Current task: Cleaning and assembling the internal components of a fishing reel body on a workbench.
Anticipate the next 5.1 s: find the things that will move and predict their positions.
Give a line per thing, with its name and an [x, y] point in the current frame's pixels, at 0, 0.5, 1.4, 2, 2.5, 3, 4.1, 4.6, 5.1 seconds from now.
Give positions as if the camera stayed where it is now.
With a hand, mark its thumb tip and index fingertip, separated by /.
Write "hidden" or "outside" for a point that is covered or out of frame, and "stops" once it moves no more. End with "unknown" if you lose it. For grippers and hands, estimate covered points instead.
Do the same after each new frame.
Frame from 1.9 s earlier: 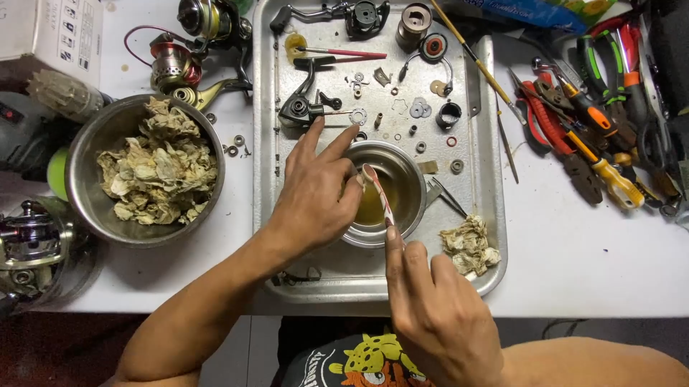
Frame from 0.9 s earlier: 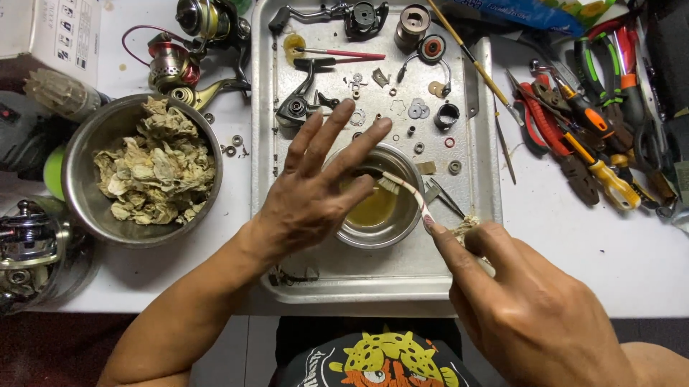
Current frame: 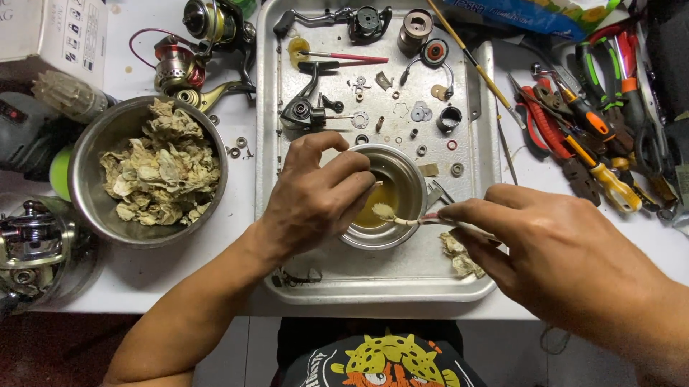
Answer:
red and white toothbrush: [428, 219] [427, 200] [418, 198] [401, 198] [447, 195] [431, 155] [210, 171] stops
small metal reel part: [377, 185] hidden hidden hidden [355, 181] [377, 193] [368, 189] hidden hidden
crumpled stained tissue: [461, 256] [461, 256] [461, 256] [461, 256] [461, 256] [461, 256] [460, 255] [389, 173] [424, 104]
left hand: [377, 182]/[367, 178] [378, 188]/[374, 187] [376, 184]/[369, 185] [374, 187]/[369, 189] [349, 177]/[344, 181] [375, 201]/[372, 185] [362, 191]/[361, 185] [378, 193]/[380, 184] [394, 134]/[405, 101]
right hand: [457, 241]/[443, 219] [451, 209]/[480, 219] [445, 217]/[459, 208] [441, 226]/[439, 211] [495, 208]/[483, 186] [463, 175]/[448, 166] [470, 271]/[477, 265] [424, 193]/[413, 165] [438, 118]/[436, 91]

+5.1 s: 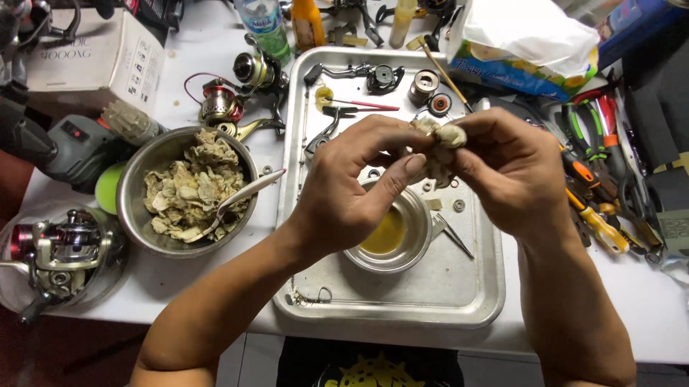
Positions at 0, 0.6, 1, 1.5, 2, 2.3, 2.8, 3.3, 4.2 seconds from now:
crumpled stained tissue: [441, 145] [464, 109] [457, 113] [440, 114] [439, 119] [433, 115] [443, 112] [443, 127] [454, 116]
left hand: [417, 166]/[426, 143] [439, 126]/[440, 107] [444, 131]/[451, 106] [430, 136]/[438, 85] [426, 137]/[434, 123] [418, 131]/[418, 119] [430, 131]/[441, 105] [426, 143]/[434, 146] [444, 139]/[447, 125]
right hand: [448, 158]/[447, 137] [452, 117]/[455, 107] [442, 126]/[448, 115] [441, 147]/[432, 114] [456, 130]/[479, 101] [445, 143]/[453, 106] [462, 142]/[467, 113] [451, 149]/[452, 123] [455, 134]/[467, 116]

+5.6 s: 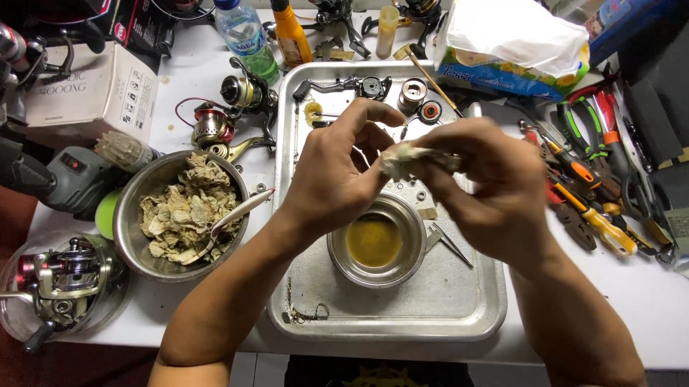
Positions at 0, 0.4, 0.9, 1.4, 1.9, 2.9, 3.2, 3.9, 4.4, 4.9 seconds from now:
crumpled stained tissue: [411, 161] [420, 146] [474, 114] [460, 122] [430, 139] [419, 152] [421, 152] [410, 151] [416, 156] [404, 145]
left hand: [403, 154]/[401, 126] [416, 157]/[386, 112] [369, 120]/[415, 88] [402, 143]/[412, 94] [410, 157]/[408, 138] [412, 160]/[409, 130] [414, 162]/[411, 134] [397, 146]/[395, 115] [406, 160]/[420, 119] [404, 150]/[402, 131]
right hand: [422, 160]/[434, 133] [422, 149]/[434, 136] [484, 116]/[502, 99] [467, 117]/[467, 107] [423, 144]/[424, 133] [430, 142]/[429, 140] [436, 140]/[428, 138] [446, 128]/[447, 129] [428, 143]/[429, 137] [404, 158]/[422, 140]

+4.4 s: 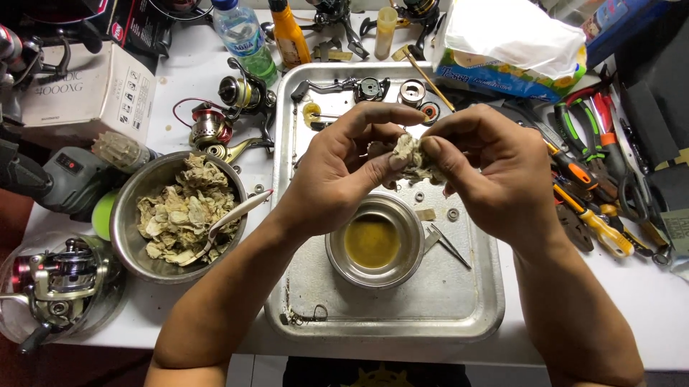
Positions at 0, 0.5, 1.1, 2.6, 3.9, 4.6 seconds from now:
crumpled stained tissue: [413, 157] [402, 146] [399, 147] [299, 106] [424, 196] [457, 287]
left hand: [404, 161]/[417, 121] [402, 152]/[399, 133] [400, 143]/[395, 134] [265, 100]/[278, 80] [443, 257]/[451, 188] [402, 329]/[428, 217]
right hand: [425, 144]/[427, 138] [401, 160]/[419, 141] [408, 157]/[417, 140] [399, 159]/[401, 156] [436, 212]/[457, 172] [472, 305]/[462, 255]

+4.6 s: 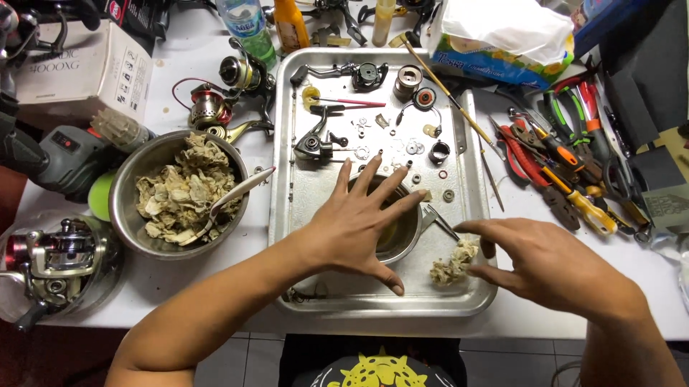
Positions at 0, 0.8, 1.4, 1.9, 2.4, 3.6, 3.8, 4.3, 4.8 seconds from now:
small steel bowl of solvent: [376, 220] [294, 232] [334, 234] [339, 225] stops
left hand: [403, 297]/[428, 190] [326, 294]/[347, 190] [359, 288]/[381, 203] [366, 295]/[383, 197] [353, 260]/[351, 196] [333, 201]/[340, 183] [315, 216]/[317, 206] [332, 222]/[335, 189] [356, 299]/[378, 193]
right hand: [469, 274]/[459, 228] [475, 238]/[466, 193] [410, 208]/[408, 195] [423, 192]/[420, 182] [435, 181]/[433, 174] [428, 174]/[429, 163] [423, 165]/[425, 157] [461, 147]/[461, 142] [504, 135]/[503, 126]

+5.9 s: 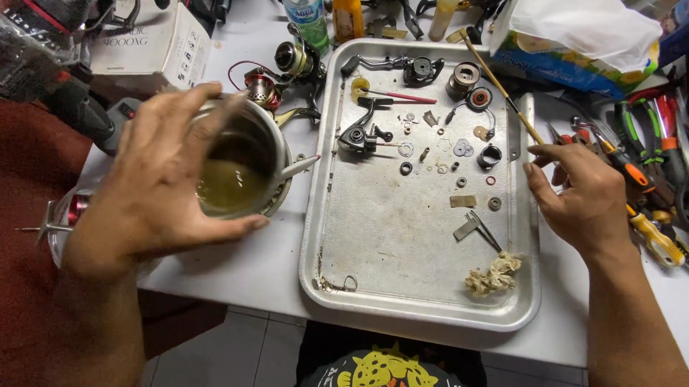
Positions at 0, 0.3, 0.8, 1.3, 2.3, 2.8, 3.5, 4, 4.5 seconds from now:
small steel bowl of solvent: [226, 161] [208, 148] [209, 158] stops
black fishing reel body: [357, 139] [357, 139] [357, 139] [351, 141] [426, 197] [412, 210] [400, 207] stops
left hand: [258, 233]/[239, 91] [244, 198]/[221, 94] [247, 199]/[220, 109] [240, 200]/[204, 105] [443, 196]/[455, 188] [410, 182]/[432, 177] [396, 203]/[423, 166] [403, 224]/[424, 158] [403, 221]/[421, 172]
right hand: [529, 167]/[532, 152] [491, 162]/[500, 145] [361, 162]/[356, 120] [347, 156]/[352, 131] [449, 220]/[433, 214] [457, 228]/[495, 185] [460, 222]/[477, 215] [457, 207]/[463, 202] [454, 207]/[459, 201]

